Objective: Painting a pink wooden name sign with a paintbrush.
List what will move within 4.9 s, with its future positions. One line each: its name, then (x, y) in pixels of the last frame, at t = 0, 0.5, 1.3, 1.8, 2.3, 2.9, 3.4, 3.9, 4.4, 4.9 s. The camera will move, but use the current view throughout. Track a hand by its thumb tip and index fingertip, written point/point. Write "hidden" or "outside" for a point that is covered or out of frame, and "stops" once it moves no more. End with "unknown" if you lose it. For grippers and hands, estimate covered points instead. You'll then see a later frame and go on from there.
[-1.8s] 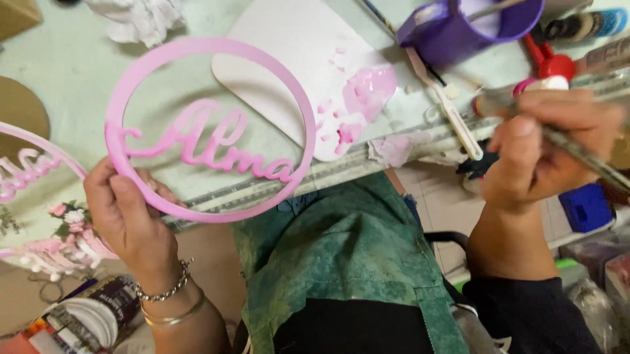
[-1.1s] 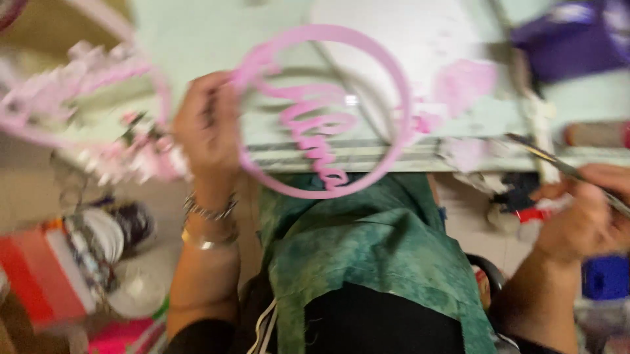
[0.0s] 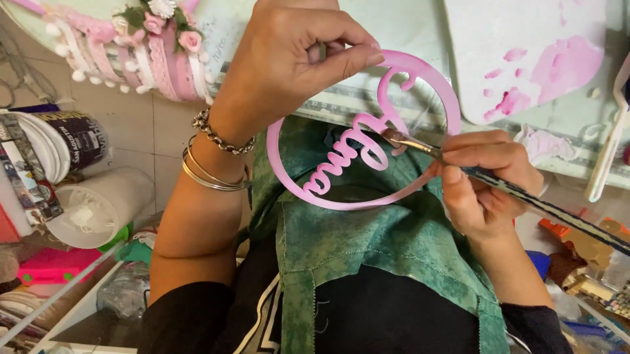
flat paintbrush with dark worn handle: (512, 191) (511, 182) (492, 194) (494, 196) (500, 206) (475, 219) (499, 222) (501, 214) (516, 188) (596, 189)
right hand: (453, 166)/(452, 156) (455, 157)/(456, 159) (429, 165)/(428, 160) (428, 167)/(426, 165) (439, 178)/(437, 178) (413, 186)/(411, 180) (437, 188)/(434, 192) (432, 179)/(427, 178) (472, 165)/(467, 162) (607, 191)/(603, 184)

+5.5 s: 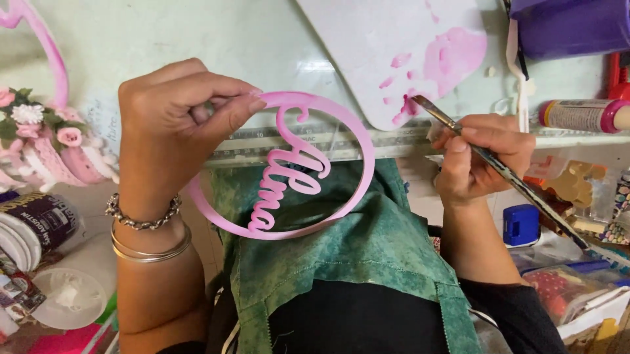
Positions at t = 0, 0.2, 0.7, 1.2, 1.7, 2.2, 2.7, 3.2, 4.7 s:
pink round Alma name sign: (282, 165) (281, 166) (280, 167) (275, 171) (271, 171) (259, 178) (254, 179) (253, 179) (259, 187)
flat paintbrush with dark worn handle: (500, 170) (497, 166) (500, 165) (488, 162) (473, 144) (438, 190) (401, 182) (404, 180) (385, 196)
left hand: (265, 97)/(255, 94) (265, 98)/(255, 96) (266, 99)/(256, 97) (262, 101)/(256, 99) (261, 104)/(250, 102) (250, 106)/(246, 102) (245, 108)/(242, 104) (246, 109)/(243, 105) (245, 113)/(248, 102)
right hand: (464, 138)/(469, 132) (461, 135)/(470, 130) (459, 134)/(464, 128) (449, 125)/(458, 119) (426, 110)/(434, 101) (387, 165)/(389, 152) (346, 157)/(351, 137) (345, 154)/(349, 137) (340, 168)/(343, 158)

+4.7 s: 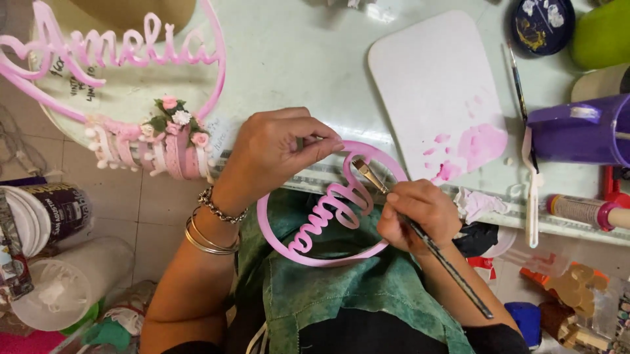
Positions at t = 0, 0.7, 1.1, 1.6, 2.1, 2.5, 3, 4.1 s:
flat paintbrush with dark worn handle: (423, 236) (426, 228) (435, 229) (430, 221) (434, 218) (436, 220) (444, 227) (449, 240)
right hand: (389, 206)/(392, 199) (393, 201)/(399, 192) (389, 201)/(395, 196) (396, 192)/(404, 184) (396, 192)/(404, 184) (395, 196)/(401, 187) (391, 203)/(394, 200) (395, 214)/(390, 216)

